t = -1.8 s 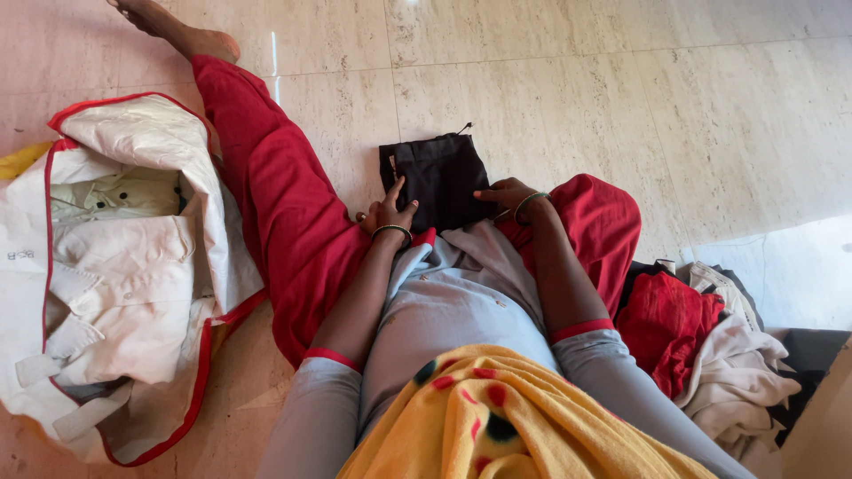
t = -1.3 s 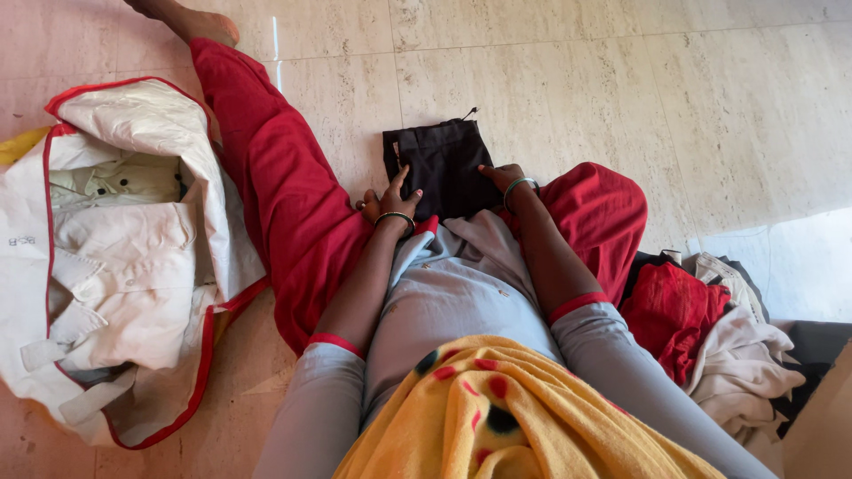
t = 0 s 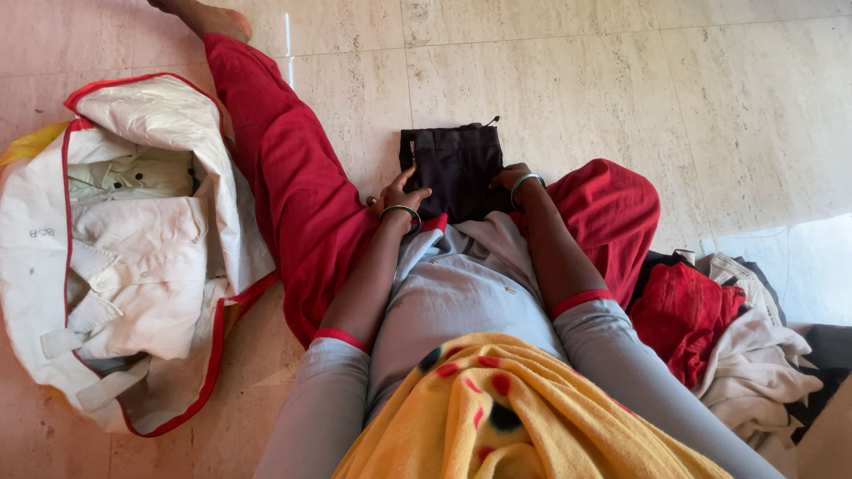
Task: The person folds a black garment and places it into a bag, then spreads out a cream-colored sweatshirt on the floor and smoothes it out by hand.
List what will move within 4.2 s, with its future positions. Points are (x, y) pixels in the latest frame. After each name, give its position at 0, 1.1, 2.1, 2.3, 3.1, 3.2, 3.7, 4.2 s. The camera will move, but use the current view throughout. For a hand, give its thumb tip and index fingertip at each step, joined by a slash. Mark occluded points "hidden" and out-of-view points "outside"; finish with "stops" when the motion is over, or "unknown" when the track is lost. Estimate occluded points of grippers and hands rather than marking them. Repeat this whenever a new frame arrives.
black folded garment: (454, 173) (455, 185) (457, 191) stops
left hand: (430, 190)/(413, 165) (417, 190)/(394, 163) (426, 194)/(414, 153) (425, 196)/(417, 159) (424, 188)/(413, 164) (424, 187)/(413, 163) (425, 187)/(413, 164) (427, 192)/(414, 172)
right hand: (490, 185)/(494, 181) (489, 179)/(488, 185) (485, 169)/(488, 179) (484, 171)/(485, 180) (484, 161)/(481, 175) (486, 158)/(482, 174) (482, 163)/(477, 175) (481, 172)/(477, 180)

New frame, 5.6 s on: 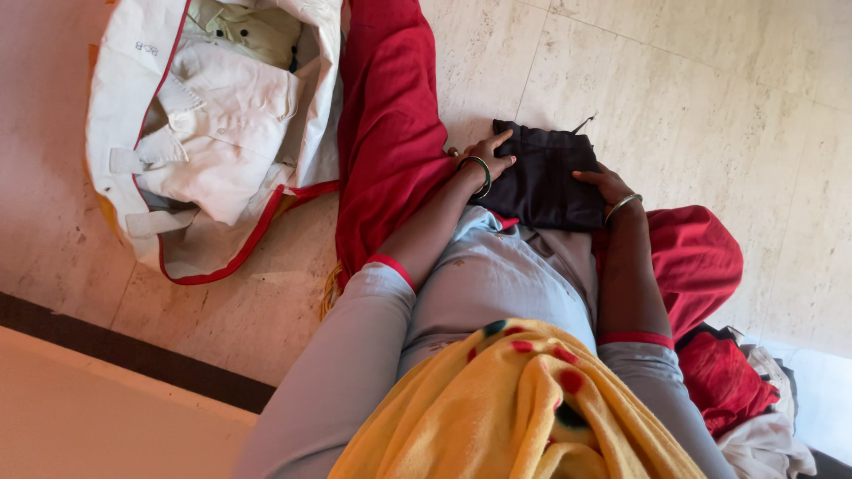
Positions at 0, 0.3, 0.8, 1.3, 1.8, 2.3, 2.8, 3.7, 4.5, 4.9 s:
black folded garment: (547, 176) (535, 147) (336, 137) (245, 138) (231, 144) (226, 180) stops
cream sweatshirt with dark trim: (763, 446) (763, 446) (763, 446) (763, 446) (763, 446) (763, 446) (763, 446) outside (787, 426) (657, 329)
left hand: (515, 161)/(511, 131) (502, 133)/(492, 93) (287, 155)/(249, 126) (224, 175)/(171, 158) (212, 168)/(162, 168) (343, 119)/(245, 72) (514, 203)/(513, 149) (494, 235)/(499, 210) (504, 215)/(501, 192) (490, 182)/(507, 185)
right hand: (576, 173)/(572, 163) (573, 140)/(569, 111) (367, 98)/(344, 49) (281, 95)/(245, 49) (255, 88)/(238, 57) (478, 71)/(474, 46) unknown

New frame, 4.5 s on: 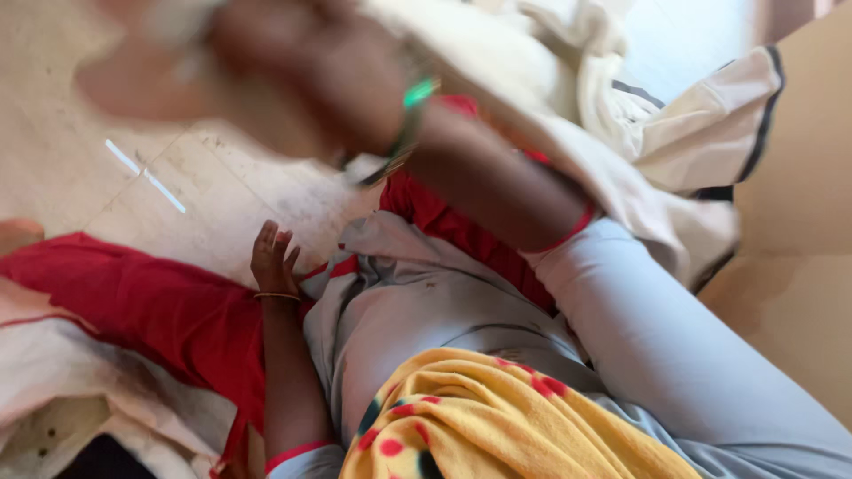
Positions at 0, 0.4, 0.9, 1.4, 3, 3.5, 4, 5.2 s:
cream sweatshirt with dark trim: (559, 113) (449, 153) (457, 152) (413, 194) (250, 133) (267, 109) (333, 221) (301, 193)
left hand: (286, 241)/(271, 225) (232, 254)/(254, 226) (278, 233)/(250, 235) (347, 273)/(326, 230) (30, 214)/(51, 218) (74, 286)/(83, 272) (167, 374)/(182, 356) (295, 228)/(241, 207)
right hand: (196, 147)/(125, 70) (407, 230)/(384, 180) (570, 127)/(621, 77) (462, 196)/(454, 138) unknown

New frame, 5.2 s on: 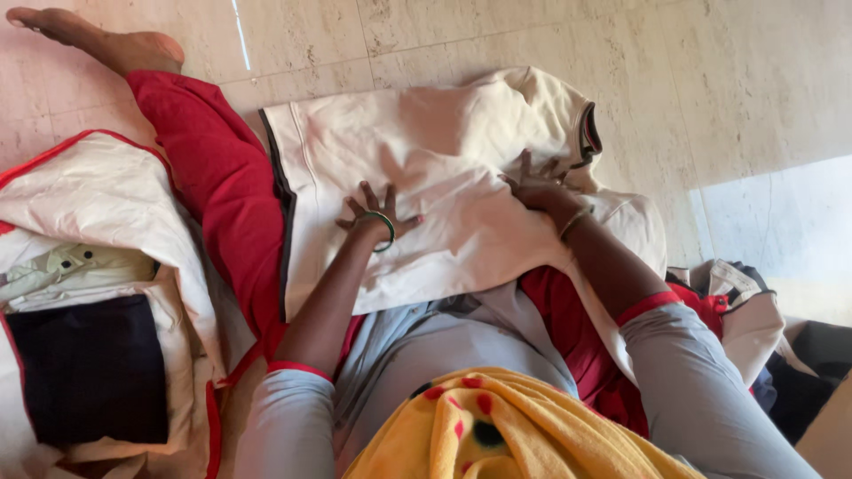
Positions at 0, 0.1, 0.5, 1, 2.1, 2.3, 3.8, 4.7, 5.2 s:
cream sweatshirt with dark trim: (439, 193) (433, 182) (427, 102) (438, 83) (437, 82) (445, 81) (446, 80) stops
left hand: (415, 216)/(382, 170) (422, 218)/(388, 165) (400, 146)/(364, 86) (405, 168)/(390, 135) (374, 163)/(337, 135) (366, 162)/(328, 134) (322, 180)/(284, 150) (332, 181)/(320, 159) (331, 160)/(313, 146)
right hand: (498, 169)/(531, 138) (488, 163)/(524, 131) (496, 83)/(529, 42) (404, 163)/(410, 124) (491, 139)/(514, 103) (483, 136)/(511, 100) (561, 141)/(570, 124) (577, 136)/(586, 139) (561, 155)/(581, 157)

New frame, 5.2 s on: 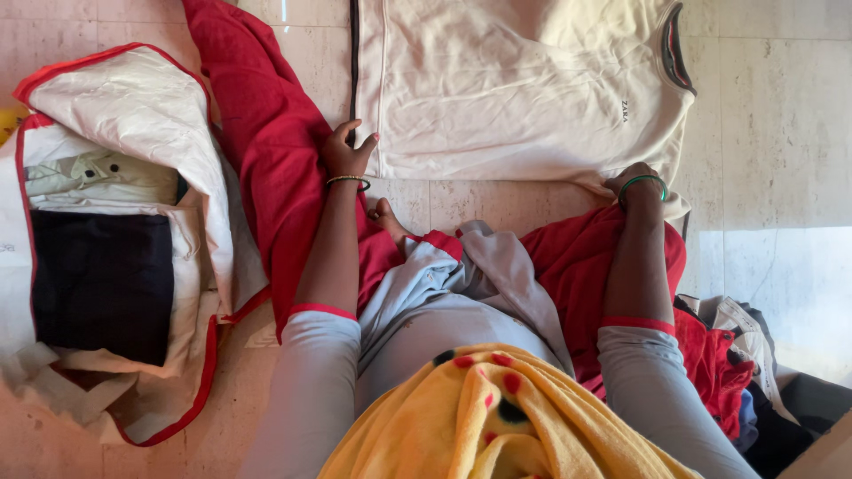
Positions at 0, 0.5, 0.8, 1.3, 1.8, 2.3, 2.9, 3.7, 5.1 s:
left hand: (377, 139)/(361, 121) (373, 144)/(363, 122) (368, 141)/(359, 124) (460, 162)/(450, 125) (468, 186)/(432, 131) (480, 162)/(460, 119) (404, 145)/(373, 110) (411, 141)/(381, 106) (437, 138)/(420, 101)
right hand: (601, 183)/(620, 188) (598, 187)/(612, 186) (597, 186)/(609, 187) (538, 157)/(555, 127) (573, 157)/(615, 134) (508, 158)/(527, 123) (524, 152)/(547, 122) (603, 130)/(641, 112) (502, 159)/(514, 119)

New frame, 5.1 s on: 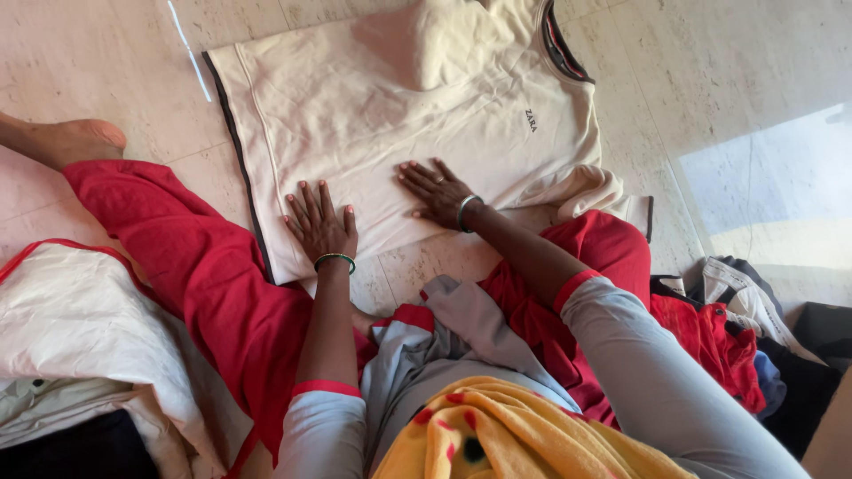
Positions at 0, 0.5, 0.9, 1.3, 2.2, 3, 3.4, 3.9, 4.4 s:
left hand: (349, 205)/(319, 178) (349, 207)/(319, 179) (349, 204)/(319, 179) (349, 203)/(320, 178) (350, 206)/(319, 180) (261, 169)/(240, 168) (247, 155)/(236, 165) (236, 163)/(222, 173) (369, 166)/(338, 132)
right hand: (419, 199)/(415, 158) (541, 116)/(574, 89) (579, 132)/(605, 120) (589, 171)/(606, 169) (542, 127)/(585, 93) (550, 118)/(586, 88) (551, 115)/(590, 84) (549, 115)/(586, 82) (547, 119)/(575, 84)

